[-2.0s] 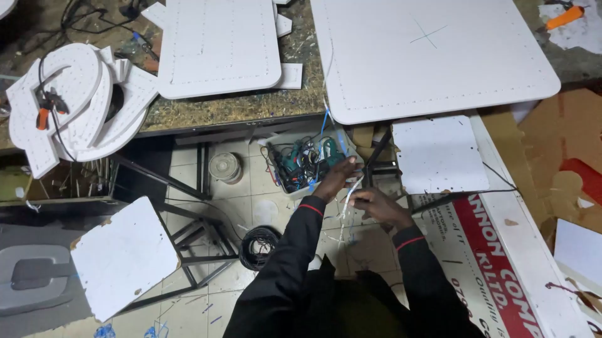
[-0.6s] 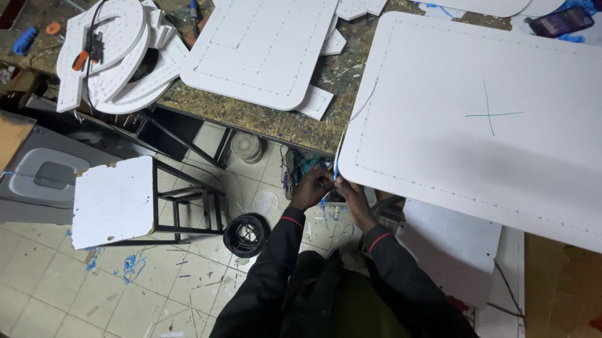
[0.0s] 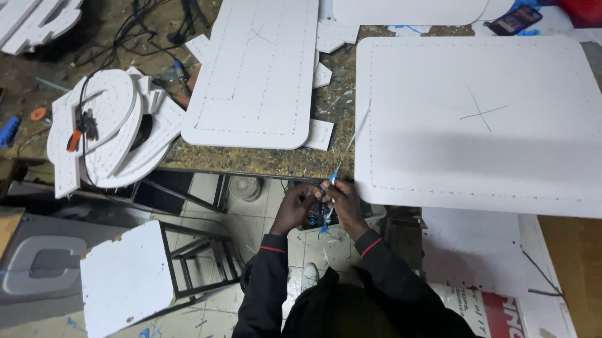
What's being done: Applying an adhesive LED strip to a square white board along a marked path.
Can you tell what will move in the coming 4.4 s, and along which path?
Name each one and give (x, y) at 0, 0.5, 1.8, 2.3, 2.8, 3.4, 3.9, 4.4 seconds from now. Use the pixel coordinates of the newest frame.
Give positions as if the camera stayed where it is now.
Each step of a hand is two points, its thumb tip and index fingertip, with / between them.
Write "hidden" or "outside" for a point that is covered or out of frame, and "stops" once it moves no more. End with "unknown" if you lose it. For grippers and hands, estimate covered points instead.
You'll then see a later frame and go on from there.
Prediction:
white LED strip with blue backing: (334, 177) (366, 177) (523, 68) (461, 123) (445, 130) (446, 130) (454, 137) (453, 135)
curled blue backing ribbon: (325, 222) (324, 212) (575, 145) stops
left hand: (323, 191)/(322, 198) (278, 198)/(284, 188) (431, 146)/(440, 114) (405, 150)/(427, 144) (387, 106)/(400, 91) (364, 95)/(371, 97) (361, 104)/(364, 103) (360, 100)/(362, 98)
right hand: (324, 181)/(323, 191) (353, 180)/(356, 170) outside (381, 114)/(381, 104) (380, 112)/(378, 110) (381, 113)/(370, 107) (402, 94)/(396, 91) (400, 94)/(394, 91)

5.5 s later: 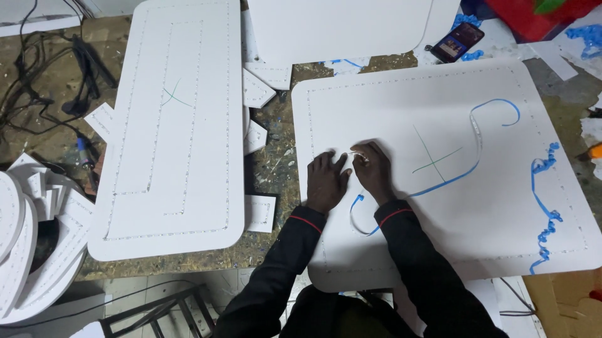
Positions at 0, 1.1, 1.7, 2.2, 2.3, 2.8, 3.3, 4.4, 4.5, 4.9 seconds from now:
white LED strip with blue backing: (417, 194) (417, 196) (415, 197) (410, 197) (411, 198) (403, 206) (405, 216) stops
left hand: (351, 170)/(346, 156) (349, 156)/(350, 155) stops
right hand: (356, 156)/(350, 149) (356, 160)/(353, 157) (354, 166)/(349, 162) (355, 174)/(348, 166) (356, 180)/(350, 171) (359, 199)/(355, 188) (361, 213)/(357, 200) (365, 210)/(361, 193) stops

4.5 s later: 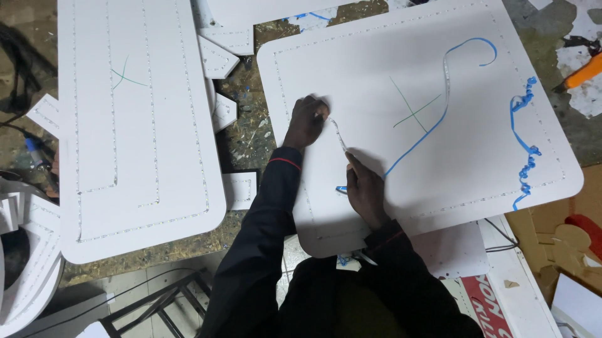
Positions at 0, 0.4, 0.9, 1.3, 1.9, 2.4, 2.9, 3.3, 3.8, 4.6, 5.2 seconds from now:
white LED strip with blue backing: (391, 168) (392, 168) (389, 171) (390, 170) (387, 170) (387, 170) (388, 171) (391, 168) (388, 179) (396, 197) (401, 236)
left hand: (326, 115)/(328, 116) (329, 116)/(329, 117) (329, 116)/(329, 116) (329, 115)/(329, 111) (330, 116)/(327, 113) (329, 116)/(327, 115) (335, 127)/(333, 112) (342, 156)/(339, 135) (344, 161)/(339, 135) (348, 175)/(344, 155) (347, 173)/(343, 157)
right hand: (351, 169)/(345, 154) (352, 167)/(342, 156) (344, 174)/(336, 162) (344, 176)/(337, 164) (342, 176)/(336, 164) (342, 177)/(336, 165) (343, 177)/(337, 164) (345, 177)/(337, 163) (336, 189)/(338, 169) (353, 209)/(351, 198) (429, 253)/(420, 248)

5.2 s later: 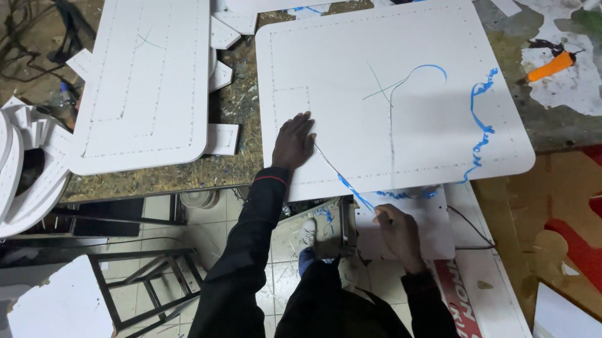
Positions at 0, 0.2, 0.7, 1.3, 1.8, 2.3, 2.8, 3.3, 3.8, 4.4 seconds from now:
white LED strip with blue backing: (357, 195) (380, 190) (350, 168) (320, 153) (329, 146) stops
left hand: (314, 132)/(314, 121) (314, 133)/(312, 122) (314, 140)/(312, 130) (316, 142)/(317, 139) (318, 145)/(317, 144) (318, 142)/(317, 140) (316, 139)/(315, 138) (317, 142)/(312, 141) stops
right hand: (380, 211)/(374, 209) (451, 224)/(446, 220) (381, 178)/(376, 167) (322, 159)/(321, 156) (334, 147)/(331, 146) (333, 141)/(327, 141) (331, 143)/(329, 143) (331, 139)/(328, 138) (330, 139)/(328, 139) (329, 147)/(326, 144)

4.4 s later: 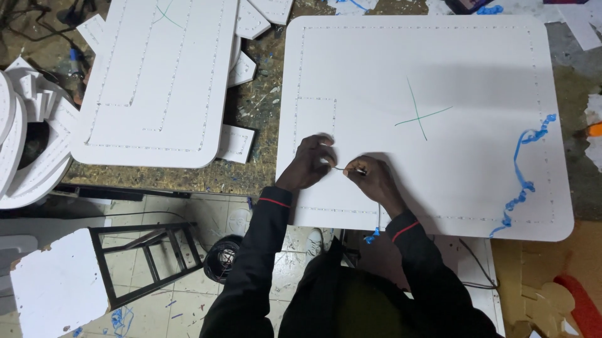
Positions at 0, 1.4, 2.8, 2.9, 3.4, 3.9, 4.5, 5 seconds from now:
right hand: (347, 174)/(345, 169) (344, 167)/(346, 170) (336, 167)/(342, 171) (336, 167)/(342, 172) (336, 169)/(342, 172) (342, 168)/(341, 166) stops

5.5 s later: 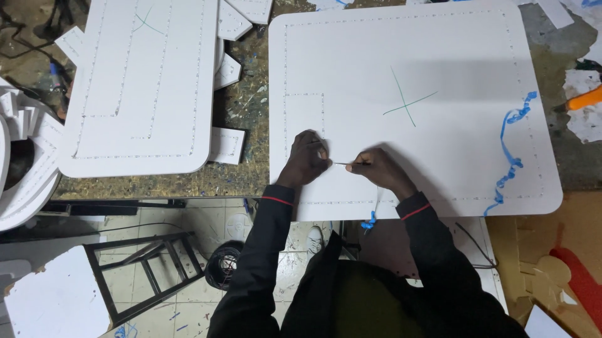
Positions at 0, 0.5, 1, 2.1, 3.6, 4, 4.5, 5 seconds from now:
white LED strip with blue backing: (345, 164) (358, 172) (406, 167) (419, 161) (431, 158) (456, 156) (491, 178) (554, 194)
left hand: (331, 163)/(325, 160) (330, 161)/(325, 159) (330, 162)/(325, 159) (326, 164)/(327, 162) (410, 183)/(390, 158) (474, 199)/(446, 160) (475, 202)/(444, 163) (465, 196)/(438, 161)
right hand: (353, 168)/(354, 171) (370, 187)/(367, 182) (432, 174)/(433, 177) (449, 161)/(450, 163) (444, 156)/(447, 158) (443, 155)/(447, 159) (512, 190)/(514, 196) outside

